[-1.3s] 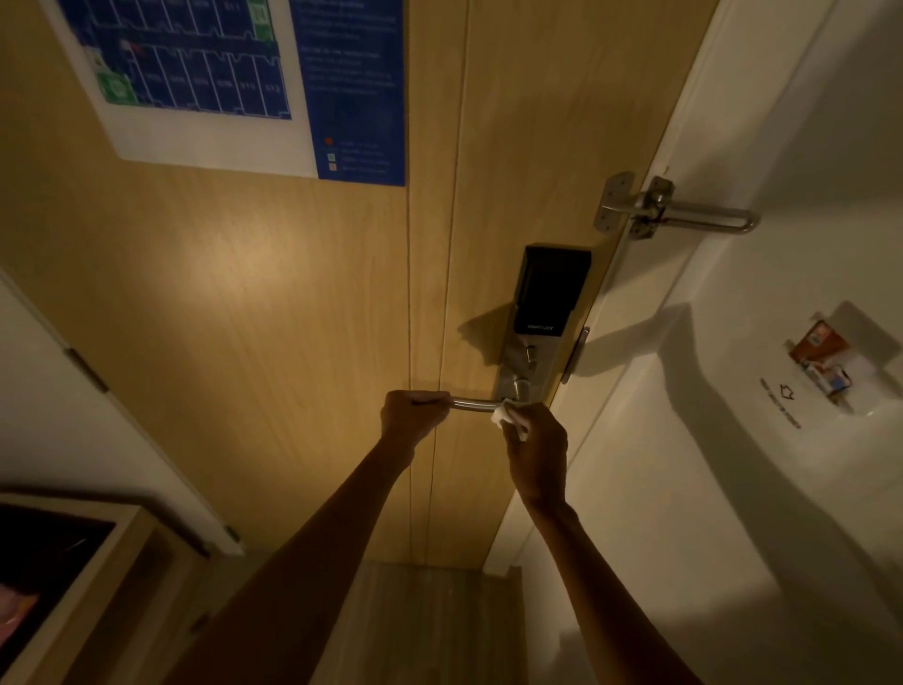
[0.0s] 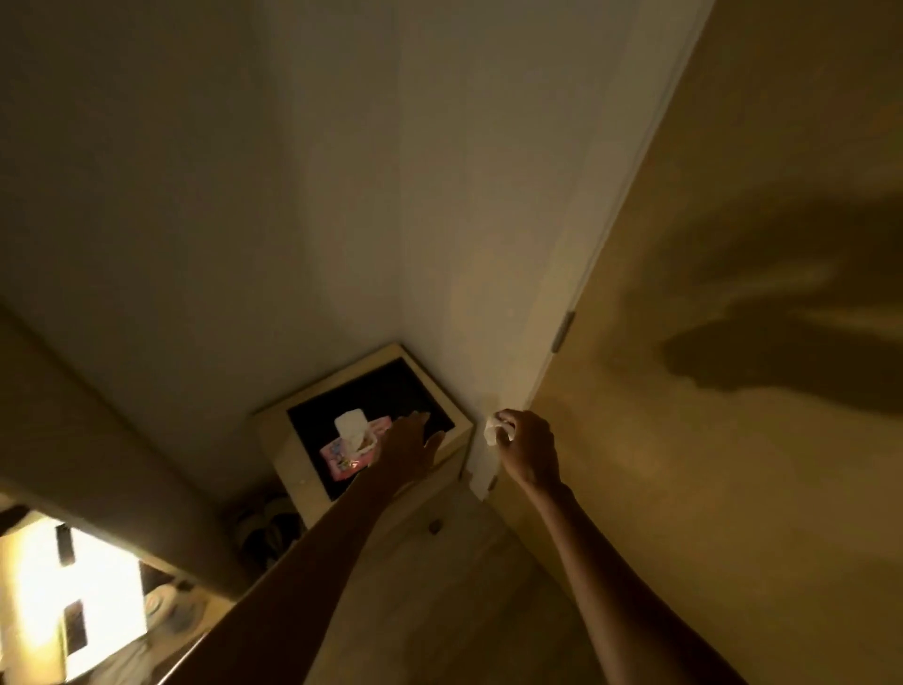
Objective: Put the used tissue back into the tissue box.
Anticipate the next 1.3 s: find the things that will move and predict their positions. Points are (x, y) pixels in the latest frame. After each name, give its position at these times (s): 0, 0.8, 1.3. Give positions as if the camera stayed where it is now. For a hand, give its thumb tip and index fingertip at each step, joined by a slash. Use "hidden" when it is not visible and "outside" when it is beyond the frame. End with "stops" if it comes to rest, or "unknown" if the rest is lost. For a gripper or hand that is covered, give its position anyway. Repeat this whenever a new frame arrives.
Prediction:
crumpled white tissue: (495, 428) (411, 389) (398, 397)
left hand: (441, 431)/(426, 412) (368, 405)/(355, 399) (359, 403)/(345, 398)
right hand: (499, 426)/(501, 412) (412, 382)/(413, 391) (403, 381)/(409, 375)

